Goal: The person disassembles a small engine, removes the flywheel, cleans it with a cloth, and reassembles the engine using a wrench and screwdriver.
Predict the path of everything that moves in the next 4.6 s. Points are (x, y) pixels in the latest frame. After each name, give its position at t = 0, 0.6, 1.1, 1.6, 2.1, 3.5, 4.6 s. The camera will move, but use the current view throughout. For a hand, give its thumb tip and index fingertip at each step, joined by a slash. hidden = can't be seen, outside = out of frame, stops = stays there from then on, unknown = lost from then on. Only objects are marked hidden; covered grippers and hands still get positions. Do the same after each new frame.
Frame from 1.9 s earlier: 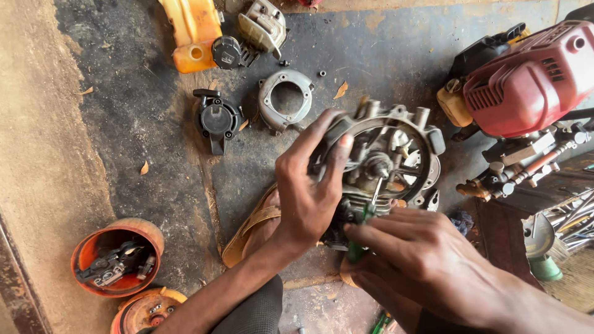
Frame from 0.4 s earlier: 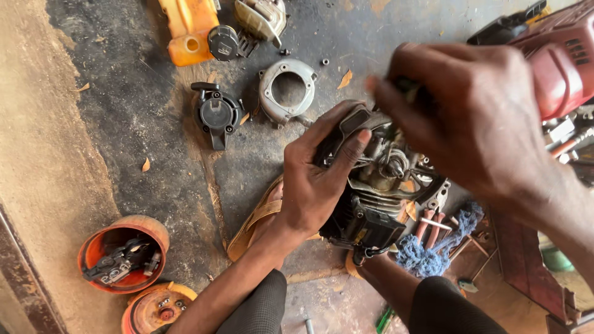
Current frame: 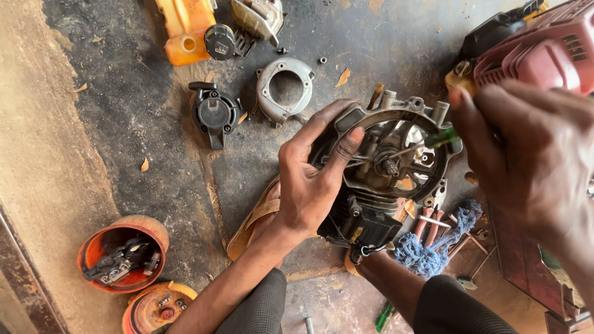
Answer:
green-handled screwdriver: (434, 140) (437, 186) (427, 199) (430, 197) (425, 186) (428, 194) (415, 200)
right hand: (460, 102)/(481, 141) (466, 192)/(481, 223) (454, 217)/(456, 235) (437, 219)/(443, 193) (430, 200)/(434, 184) (428, 201)/(436, 190) (388, 255)/(393, 240)

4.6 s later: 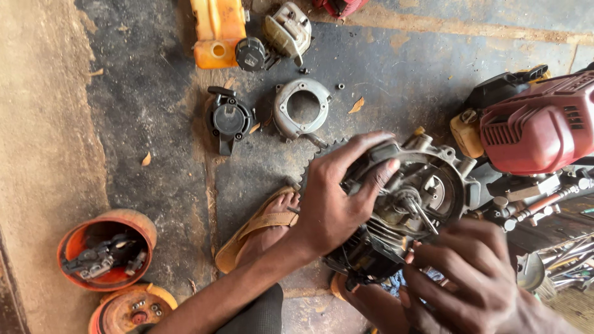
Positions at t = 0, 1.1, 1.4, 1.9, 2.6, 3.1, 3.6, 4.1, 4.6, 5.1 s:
small metal engine block: (399, 207) (405, 210) (409, 199) (402, 204) (406, 200) (413, 201) (413, 202) (407, 209) (403, 209) (404, 205)
green-handled screwdriver: (434, 232) (415, 254) (410, 243) (393, 247) (397, 233) (398, 233) (392, 250) (399, 253) (420, 251) (452, 241)
left hand: (393, 165)/(390, 139) (392, 168)/(393, 147) (391, 164)/(386, 148) (386, 162)/(382, 147) (387, 156)/(383, 141) (397, 153)/(392, 134) (398, 156)/(394, 138) (395, 161)/(388, 143) stops
right hand: (402, 283)/(409, 269) (358, 317)/(376, 312) (335, 308)/(349, 303) (305, 310)/(337, 304) (302, 295)/(321, 299) (299, 280)/(311, 282) (358, 323)/(343, 309) outside/(384, 326) (391, 310)/(426, 329) (512, 295)/(517, 310)

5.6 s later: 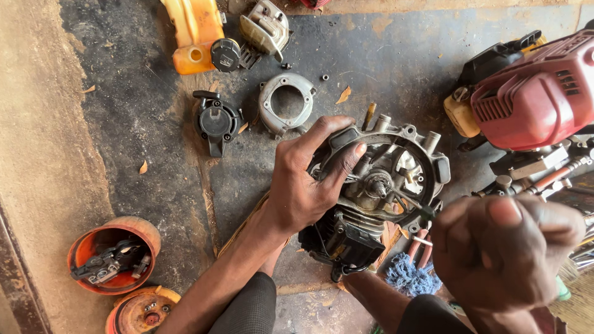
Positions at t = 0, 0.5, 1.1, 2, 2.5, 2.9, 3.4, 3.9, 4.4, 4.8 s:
small metal engine block: (371, 192) (365, 202) (366, 193) (368, 199) (365, 197) (363, 198) (377, 224) (389, 214) (385, 209) (388, 207)
green-handled screwdriver: (425, 212) (426, 179) (408, 204) (405, 200) (390, 191) (390, 184) (402, 178) (417, 171) (432, 163) (467, 221)
left hand: (360, 148)/(356, 127) (365, 157)/(366, 140) (344, 148)/(335, 139) (399, 143)/(391, 137) (387, 127)/(403, 119) (386, 129)/(398, 121) (411, 145)/(418, 170) (407, 154)/(389, 180) (415, 141)/(424, 142) (412, 159)/(415, 157)
right hand: (495, 220)/(491, 245) (495, 101)/(507, 159) (415, 224)/(420, 192) (423, 221)/(414, 194) (403, 211)/(394, 187) (405, 207)/(392, 178) (416, 101)/(425, 112) (384, 123)/(384, 113) (424, 178)/(446, 130) (490, 236)/(515, 226)

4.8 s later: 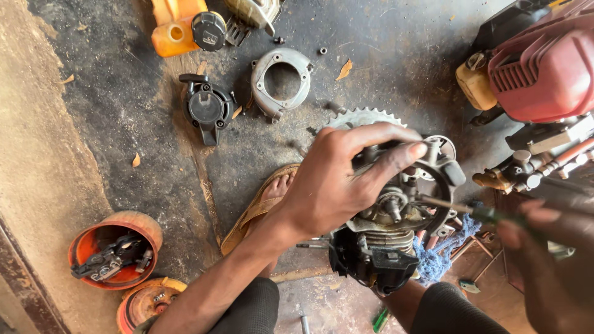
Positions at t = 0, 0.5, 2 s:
small metal engine block: (390, 209) (389, 205) (376, 208)
green-handled screwdriver: (478, 212) (454, 221) hidden
left hand: (417, 156)/(421, 150) (404, 152)/(403, 142) (424, 161)/(416, 137)
right hand: (504, 229)/(533, 218) (469, 235)/(508, 234) (429, 255)/(410, 214)

